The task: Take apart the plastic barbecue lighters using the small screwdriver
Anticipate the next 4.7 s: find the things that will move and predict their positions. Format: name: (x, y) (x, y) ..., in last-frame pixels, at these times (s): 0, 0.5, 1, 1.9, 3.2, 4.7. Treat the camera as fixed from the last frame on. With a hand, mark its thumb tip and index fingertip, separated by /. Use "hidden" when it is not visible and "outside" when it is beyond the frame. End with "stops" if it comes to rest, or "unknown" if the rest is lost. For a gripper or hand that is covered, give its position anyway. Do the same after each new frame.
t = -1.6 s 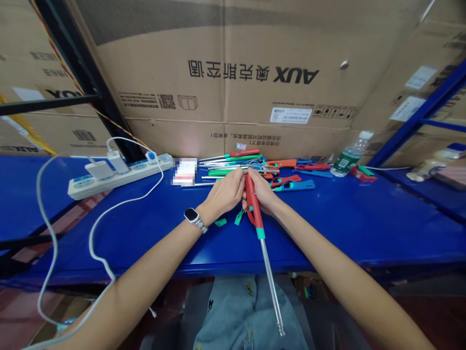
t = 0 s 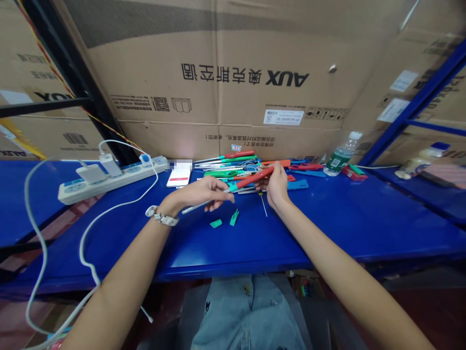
red barbecue lighter: (244, 182) (239, 183) (246, 192) (248, 197) (259, 204) (249, 188)
green lighter collar: (233, 187) (231, 180) (236, 175) (235, 173) (219, 157) hidden
left hand: (237, 199)/(228, 207) (227, 181)/(231, 178) (230, 162)/(227, 164) (240, 170)/(236, 175) (219, 151)/(218, 154) (251, 193)/(244, 179)
right hand: (275, 159)/(266, 164) (237, 189)/(238, 182) (234, 179)/(236, 186) (234, 175)/(237, 186) (238, 176)/(242, 188) (237, 157)/(239, 165)

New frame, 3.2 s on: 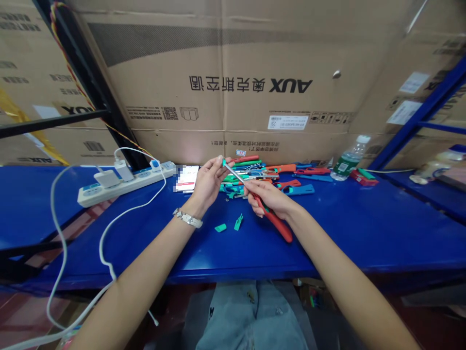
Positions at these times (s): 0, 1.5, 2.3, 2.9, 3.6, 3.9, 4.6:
red barbecue lighter: (264, 209) (253, 193) (240, 183) (234, 185) (232, 190) (236, 195) (231, 195)
red lighter casing half: hidden hidden hidden hidden (236, 181) (246, 185) (241, 209)
left hand: (224, 156)/(223, 160) (256, 198)/(249, 184) (246, 181)/(246, 173) (238, 181)/(238, 170) (231, 183)/(232, 180) (228, 181)/(224, 181) (221, 180)/(218, 175)
right hand: (242, 182)/(247, 193) (242, 162)/(244, 170) (240, 185)/(232, 172) (237, 188)/(231, 174) (241, 184)/(233, 174) (248, 173)/(241, 168) (235, 186)/(228, 183)

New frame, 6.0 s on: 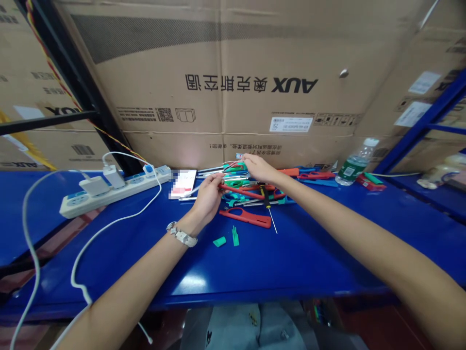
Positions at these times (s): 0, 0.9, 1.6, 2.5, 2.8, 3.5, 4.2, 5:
red barbecue lighter: (239, 192) hidden hidden (230, 202) (236, 220) (257, 190) (288, 161) (295, 166)
red lighter casing half: (248, 218) (248, 218) (248, 218) (248, 218) (245, 240) (265, 197) (290, 169) (292, 172)
metal lighter tube with inner parts: (216, 170) (222, 194) (231, 175) (223, 179) (223, 179) hidden hidden hidden
left hand: (223, 177)/(224, 175) (225, 186)/(216, 185) (221, 177)/(221, 174) (218, 177)/(219, 184) (237, 234)/(236, 216) (250, 192)/(256, 188) (279, 164)/(283, 160) (258, 192)/(256, 194)
right hand: (245, 159)/(244, 167) (246, 168)/(245, 170) (252, 173)/(249, 168) (239, 204)/(234, 204) (237, 234)/(237, 215) (266, 196)/(257, 191) (295, 166)/(293, 155) (268, 200)/(276, 207)

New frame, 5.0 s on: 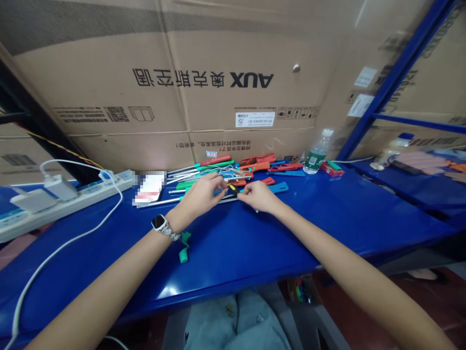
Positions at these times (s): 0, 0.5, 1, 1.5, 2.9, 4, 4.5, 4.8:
black and yellow screwdriver: (237, 192) (251, 185) (226, 194) (203, 200) (162, 202) (175, 196) (165, 202) (161, 203)
blue barbecue lighter: (274, 190) (247, 199) (213, 208) (196, 215) (186, 223) (176, 226) stops
left hand: (226, 189)/(224, 191) (223, 204)/(224, 206) (164, 220)/(168, 220) (219, 217)/(217, 207) (213, 221)/(208, 214) (223, 170)/(215, 168) (213, 169)/(216, 164) (206, 164)/(217, 166)
right hand: (238, 196)/(245, 202) (249, 180)/(254, 189) (237, 187)/(245, 195) (220, 191)/(230, 197) (199, 193)/(209, 191) (198, 193)/(215, 189) (194, 197)/(205, 193) (198, 193)/(212, 192)

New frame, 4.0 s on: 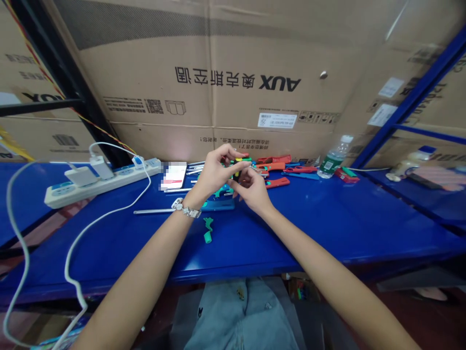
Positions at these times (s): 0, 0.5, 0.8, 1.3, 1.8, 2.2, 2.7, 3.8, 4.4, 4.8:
left hand: (250, 163)/(242, 161) (242, 161)/(243, 157) (238, 156)/(246, 159) (240, 160)/(243, 160) (242, 158)/(244, 157) (243, 161)/(248, 155) (245, 162)/(250, 158) (237, 158)/(246, 155) (240, 163)/(238, 164) (240, 162)/(242, 166)
right hand: (225, 182)/(238, 181) (222, 185)/(229, 183) (225, 182)/(235, 183) (224, 181)/(234, 182) (222, 182)/(237, 183) (223, 181)/(240, 182) (222, 181)/(234, 181) (226, 180)/(230, 183) stops

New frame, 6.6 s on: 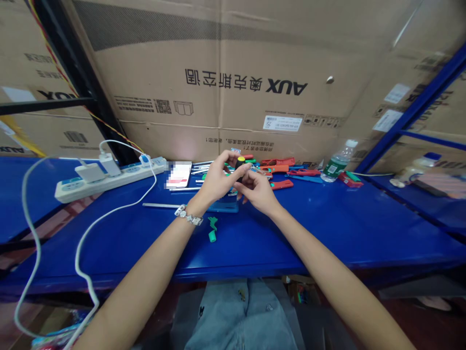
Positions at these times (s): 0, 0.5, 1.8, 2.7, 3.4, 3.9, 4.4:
black and yellow screwdriver: (240, 173) (237, 173) (245, 175) (239, 176) (253, 182) (256, 192) (254, 192)
left hand: (249, 165)/(243, 162) (233, 149)/(235, 157) (239, 171)/(238, 170) (247, 167)/(244, 163) (232, 201)/(232, 202) stops
right hand: (230, 184)/(244, 186) (230, 182)/(239, 185) (235, 182)/(235, 174) (226, 184)/(231, 181) (244, 182)/(254, 192) (253, 192)/(256, 193) (250, 189)/(257, 187)

